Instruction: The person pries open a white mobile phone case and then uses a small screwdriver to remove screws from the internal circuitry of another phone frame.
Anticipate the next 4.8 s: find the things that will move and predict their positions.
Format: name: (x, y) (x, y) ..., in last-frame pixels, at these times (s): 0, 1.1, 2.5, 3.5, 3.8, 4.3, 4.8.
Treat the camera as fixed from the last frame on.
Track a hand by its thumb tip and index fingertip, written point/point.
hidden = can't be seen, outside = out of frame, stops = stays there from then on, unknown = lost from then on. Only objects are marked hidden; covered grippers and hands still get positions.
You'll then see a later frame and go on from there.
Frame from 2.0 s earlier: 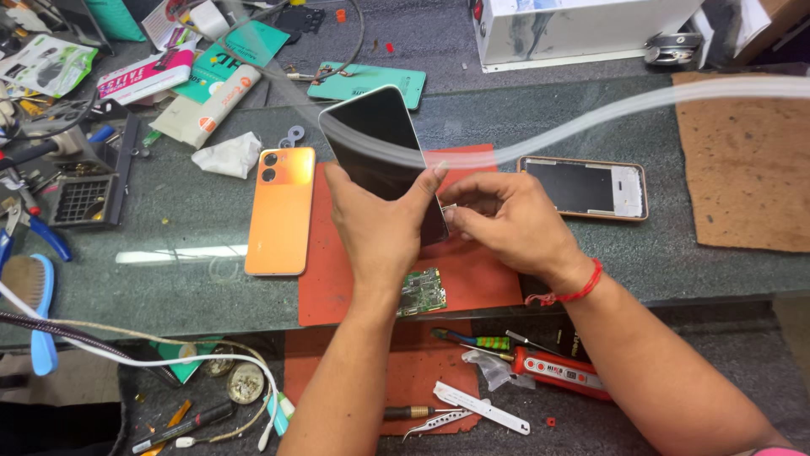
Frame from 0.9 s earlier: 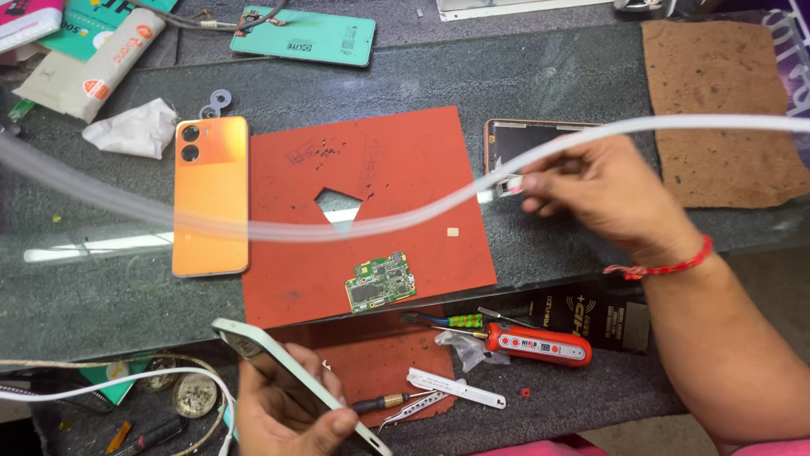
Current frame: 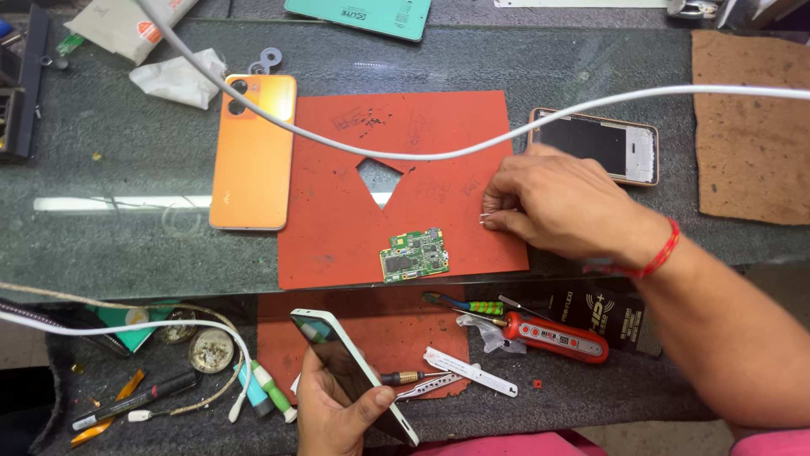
smartphone with black screen and inner frame: (354, 374) (327, 374) (312, 369) (401, 408) (402, 407) (409, 414) (438, 444)
white phone back cover: (362, 364) (339, 366) (316, 363) (416, 389) (417, 388) (430, 413) outside
left hand: (387, 387)/(353, 345) (353, 390)/(330, 341) (304, 368)/(311, 341) (406, 406)/(405, 366) (408, 405)/(406, 367) (415, 402)/(414, 369) (440, 411)/(431, 408)
right hand: (490, 221)/(491, 204) (224, 203)/(220, 192) (295, 270)/(296, 256) outside outside outside (445, 431)/(442, 390)

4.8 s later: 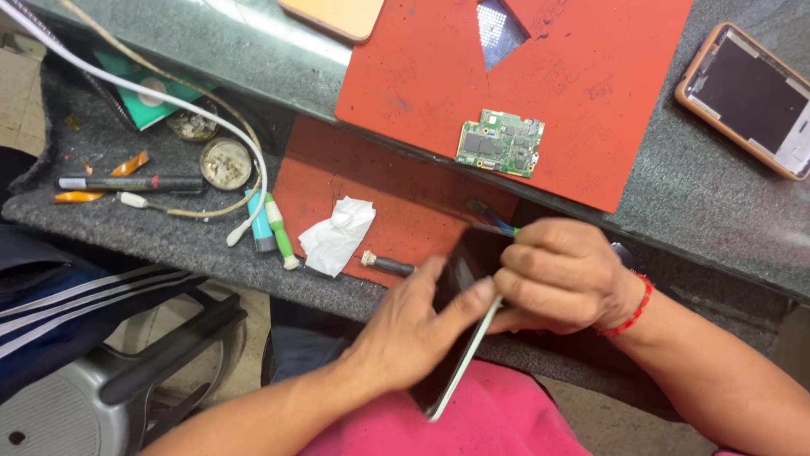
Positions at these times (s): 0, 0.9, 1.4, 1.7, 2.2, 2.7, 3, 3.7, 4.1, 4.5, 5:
smartphone with black screen and inner frame: (463, 323) (501, 352) (490, 343) (478, 353) (471, 375) (584, 283) (519, 249) (503, 256) (466, 276) (444, 244) (449, 237)
white phone back cover: (471, 348) (519, 357) (508, 360) (505, 362) (501, 386) (602, 300) (521, 261) (503, 278) (469, 293) (442, 251) (452, 237)
left hand: (486, 293)/(456, 288) (507, 382)/(512, 328) (500, 382)/(498, 304) (493, 383)/(483, 314) (482, 406)/(487, 349) (567, 357)/(632, 228) (500, 277)/(543, 199) (479, 240)/(517, 203) (435, 298)/(486, 260) (440, 297)/(433, 199) (465, 305)/(426, 161)
right hand: (478, 314)/(502, 274) (499, 384)/(542, 302) (503, 357)/(549, 323) (502, 363)/(534, 331) (487, 371)/(512, 344) (600, 265)/(682, 242) (517, 248)/(572, 217) (498, 267)/(553, 245) (488, 260)/(518, 240) (448, 325)/(466, 245) (473, 296)/(459, 225)

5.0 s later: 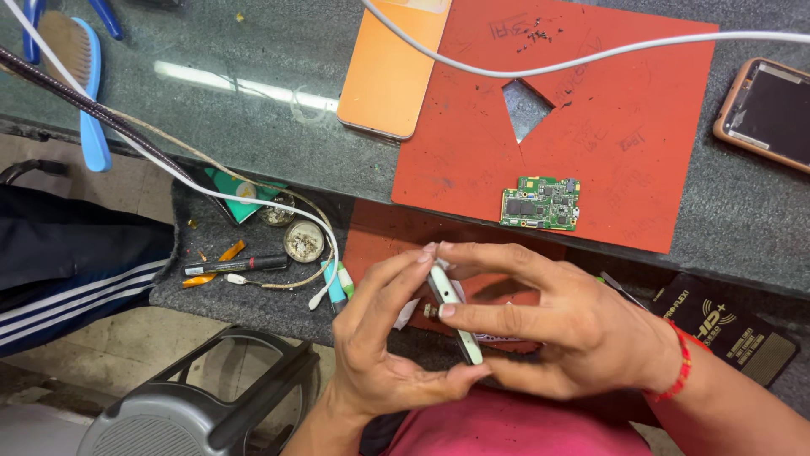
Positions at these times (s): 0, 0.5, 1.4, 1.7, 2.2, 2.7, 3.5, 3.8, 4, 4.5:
smartphone with black screen and inner frame: (453, 314) (456, 293) (524, 332) (452, 328) (467, 309) (486, 310) (492, 303) (507, 316) stops
white phone back cover: (456, 314) (460, 293) (530, 325) (452, 328) (467, 305) (486, 310) (509, 283) (535, 304) (544, 311) (552, 292)
left hand: (481, 367)/(424, 256) (492, 340)/(449, 262) (499, 377)/(444, 313) (502, 356)/(494, 308) (522, 380)/(467, 280) (529, 386)/(446, 267) (553, 392)/(447, 271) (531, 398)/(461, 275) (529, 395)/(464, 274) (527, 396)/(470, 273)
right hand: (483, 361)/(451, 312) (475, 336)/(474, 297) (556, 388)/(538, 327) (502, 386)/(494, 334) (529, 401)/(505, 334) (540, 386)/(519, 321) (535, 338)/(515, 264) (557, 316)/(540, 235) (560, 311)/(529, 266) (564, 299)/(543, 252)

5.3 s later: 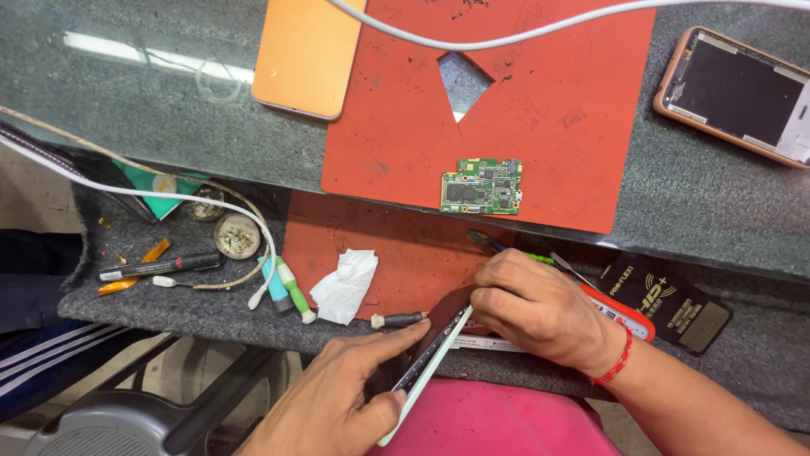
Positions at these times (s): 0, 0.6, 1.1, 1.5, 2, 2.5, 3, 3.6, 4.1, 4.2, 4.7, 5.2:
smartphone with black screen and inner frame: (424, 358) (414, 347) (371, 331) (401, 323) (401, 290) (407, 273) (393, 275) (372, 315) (384, 315) (378, 315) (340, 302) (308, 267)
white phone back cover: (430, 367) (422, 355) (383, 331) (414, 318) (405, 277) (414, 266) (401, 249) (397, 300) (422, 256) (422, 249) (329, 189) (119, 352)
left hand: (386, 402)/(409, 328) (371, 388)/(403, 322) (329, 336)/(398, 322) (325, 359)/(358, 250) (406, 299)/(353, 217) (446, 301)/(378, 213) (394, 276)/(327, 206) (400, 318)/(328, 244) (356, 362)/(296, 244) (339, 358)/(299, 237) (216, 300)/(281, 237) (225, 291)/(285, 235)
right hand: (474, 311)/(476, 298) (468, 300)/(487, 281) (438, 315)/(456, 262) (459, 340)/(433, 259) (464, 348)/(428, 279) (454, 318)/(431, 265) (478, 292)/(436, 257) (455, 337)/(430, 285) (505, 309)/(450, 269) (508, 300)/(451, 267) (418, 228)/(343, 224) (269, 285)/(215, 332)

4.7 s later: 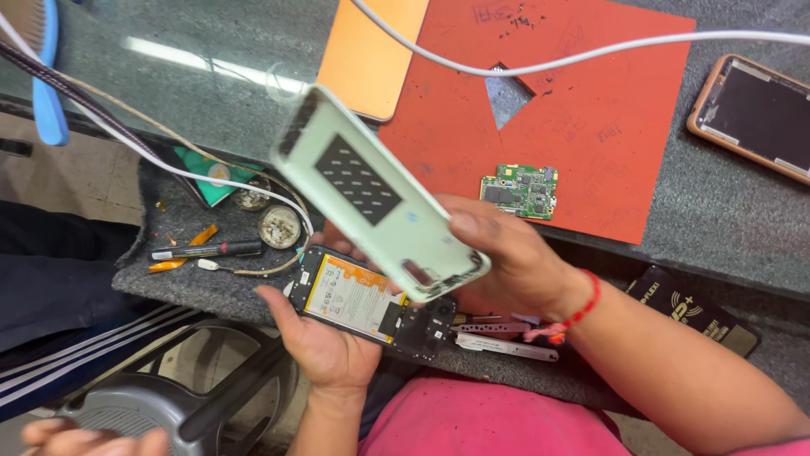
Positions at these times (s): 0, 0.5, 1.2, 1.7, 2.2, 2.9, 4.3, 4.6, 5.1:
smartphone with black screen and inner frame: (370, 304) (343, 269) (393, 307) (407, 274) (506, 257) (604, 183) (556, 182) (555, 194) (570, 177)
white phone back cover: (377, 193) (185, 325) hidden hidden hidden hidden hidden hidden hidden
green circuit board: (519, 193) (519, 193) (513, 210) (783, 135) (765, 115) stops
small screwdriver with pink-red cap: hidden hidden hidden hidden hidden hidden (111, 216) (111, 216) (204, 201)
left hand: (257, 293)/(319, 240) (266, 285)/(324, 237) (287, 280)/(309, 228) (296, 279)/(327, 202) (432, 332)/(430, 258) (381, 320)/(385, 304) outside outside (104, 227)/(133, 189)
right hand: (460, 230)/(384, 227) (319, 276)/(264, 317) (532, 252)/(540, 194) (777, 177)/outside (576, 296)/(543, 235) (573, 170)/(552, 107) (528, 231)/(544, 142) (529, 239)/(548, 146) (550, 270)/(557, 217)

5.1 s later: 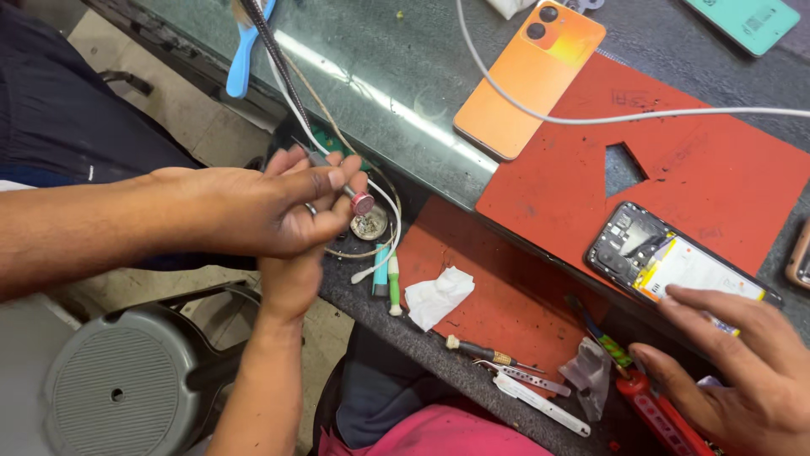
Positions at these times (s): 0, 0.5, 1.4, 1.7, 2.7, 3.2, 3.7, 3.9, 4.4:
smartphone with black screen and inner frame: (677, 272) (677, 272) (702, 282) (694, 282) (703, 286) (704, 292) (693, 297) stops
small screwdriver with pink-red cap: (335, 181) (313, 188) (777, 251) (773, 255) (750, 213) (698, 215) (736, 232) (756, 229) (740, 230)
left hand: (301, 167)/(323, 149) (389, 202)/(387, 184) (690, 342)/(698, 284) (679, 331)/(692, 286) (664, 330)/(686, 291) (650, 320)/(684, 293) (248, 183)/(329, 154) (263, 186)/(341, 145) (155, 167)/(219, 102)
right hand: (642, 345)/(671, 298) (487, 353)/(521, 265) (793, 242)/outside (779, 241)/outside (781, 218)/outside (738, 237)/(773, 225) (730, 239)/(765, 221) (721, 230)/(747, 226) (731, 243)/(763, 233)

